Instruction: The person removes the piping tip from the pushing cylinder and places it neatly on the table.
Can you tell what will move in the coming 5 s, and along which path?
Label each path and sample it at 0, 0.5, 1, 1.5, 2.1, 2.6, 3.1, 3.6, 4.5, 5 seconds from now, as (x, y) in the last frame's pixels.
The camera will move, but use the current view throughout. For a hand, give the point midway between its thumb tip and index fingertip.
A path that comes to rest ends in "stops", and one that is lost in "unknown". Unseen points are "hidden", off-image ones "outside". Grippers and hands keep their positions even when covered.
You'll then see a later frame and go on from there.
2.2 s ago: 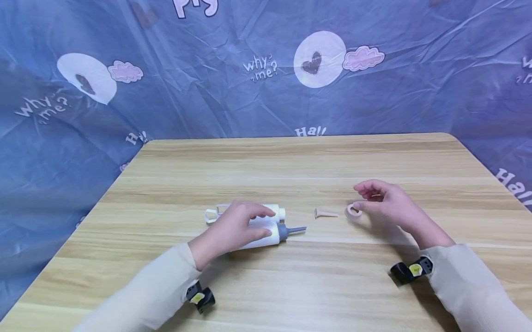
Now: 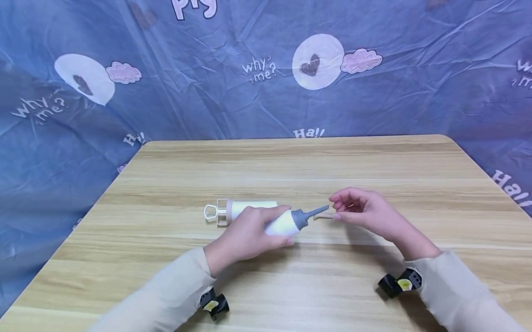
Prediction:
white piping cylinder with gray collar: (271, 229) (281, 227) (291, 229) (293, 232) (293, 232) (293, 233) (287, 237) (284, 243) (284, 235) (280, 229)
long gray piping tip: (318, 211) (329, 202) (336, 200) (336, 200) (341, 205) (343, 206) (342, 210) (340, 215) (338, 227) (332, 223)
gray screw ring: (300, 219) (310, 213) (317, 211) (318, 212) (321, 215) (321, 216) (319, 219) (317, 224) (316, 230) (312, 226)
left hand: (298, 226) (311, 221) (321, 221) (322, 222) (324, 226) (324, 227) (321, 231) (319, 236) (313, 238) (309, 233)
right hand: (339, 209) (324, 214) (321, 212) (321, 213) (323, 219) (323, 220) (320, 225) (319, 231) (326, 225) (318, 228)

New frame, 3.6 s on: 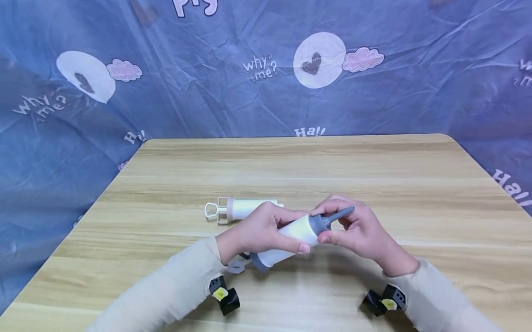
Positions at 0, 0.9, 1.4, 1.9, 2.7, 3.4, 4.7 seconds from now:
white piping cylinder with gray collar: (285, 242) (284, 232) (281, 228) stops
long gray piping tip: (341, 214) (338, 226) (333, 222) stops
left hand: (319, 235) (314, 236) (310, 232) (310, 231) (308, 227) stops

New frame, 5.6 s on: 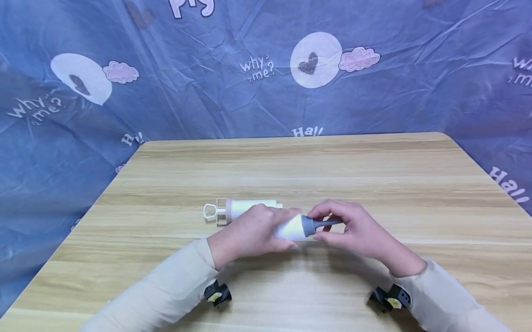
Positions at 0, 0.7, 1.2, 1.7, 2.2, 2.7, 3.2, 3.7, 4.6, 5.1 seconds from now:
white piping cylinder with gray collar: (277, 230) (276, 229) (275, 231) (273, 231) (273, 231) (272, 231) (269, 235) (263, 241) (259, 244) (260, 245)
long gray piping tip: (328, 222) (327, 223) (325, 224) (326, 225) (328, 224) (330, 228) (335, 228) (338, 228) stops
gray screw ring: (308, 226) (307, 225) (307, 226) (309, 228) (311, 227) (314, 227) (321, 225) (323, 225) stops
left hand: (306, 231) (303, 230) (303, 232) (302, 232) (302, 233) (300, 231) (294, 237) (287, 244) (282, 248) (282, 251)
right hand: (318, 230) (315, 227) (313, 228) (314, 232) (317, 229) (320, 230) (325, 228) (329, 229) stops

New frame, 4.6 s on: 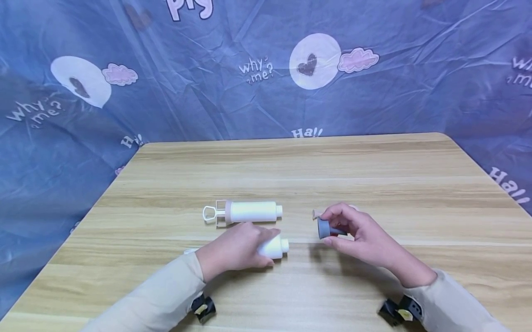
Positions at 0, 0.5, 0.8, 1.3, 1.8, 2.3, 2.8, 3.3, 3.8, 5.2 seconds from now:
long gray piping tip: (338, 231) (339, 231) (340, 231) (341, 231) (341, 231) (339, 231) (332, 234) (327, 227) (326, 226) (320, 220)
gray screw ring: (324, 229) (325, 228) (326, 227) (326, 228) (327, 228) (325, 227) (317, 229) (314, 225) (313, 226) (305, 222)
left hand: (281, 251) (282, 253) (282, 255) (280, 254) (281, 253) (295, 235) (315, 229) (318, 226) (318, 228) (310, 225)
right hand: (330, 233) (331, 232) (333, 232) (333, 232) (334, 232) (332, 231) (325, 231) (323, 228) (321, 228) (335, 221)

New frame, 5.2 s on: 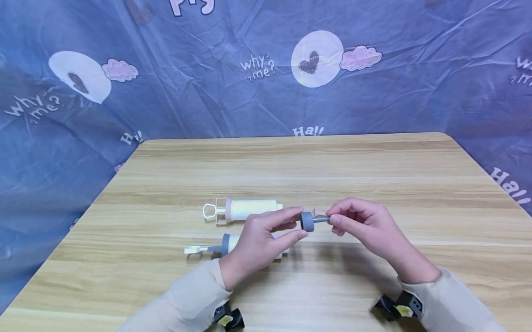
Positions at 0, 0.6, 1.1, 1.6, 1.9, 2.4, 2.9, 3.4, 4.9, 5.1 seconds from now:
long gray piping tip: (322, 219) (302, 223) (301, 224) (299, 225) (299, 225) (300, 225) (306, 225) (317, 224) (336, 241) (336, 242)
gray screw ring: (307, 221) (309, 222) (309, 223) (309, 224) (308, 223) (309, 223) (316, 225) (340, 217) (366, 238) (364, 238)
left hand: (311, 224) (313, 224) (312, 224) (312, 226) (312, 225) (313, 224) (320, 225) (327, 225) (350, 243) (349, 244)
right hand: (337, 220) (326, 223) (323, 226) (324, 227) (324, 224) (318, 226) (322, 227) (347, 220) (370, 239) (368, 240)

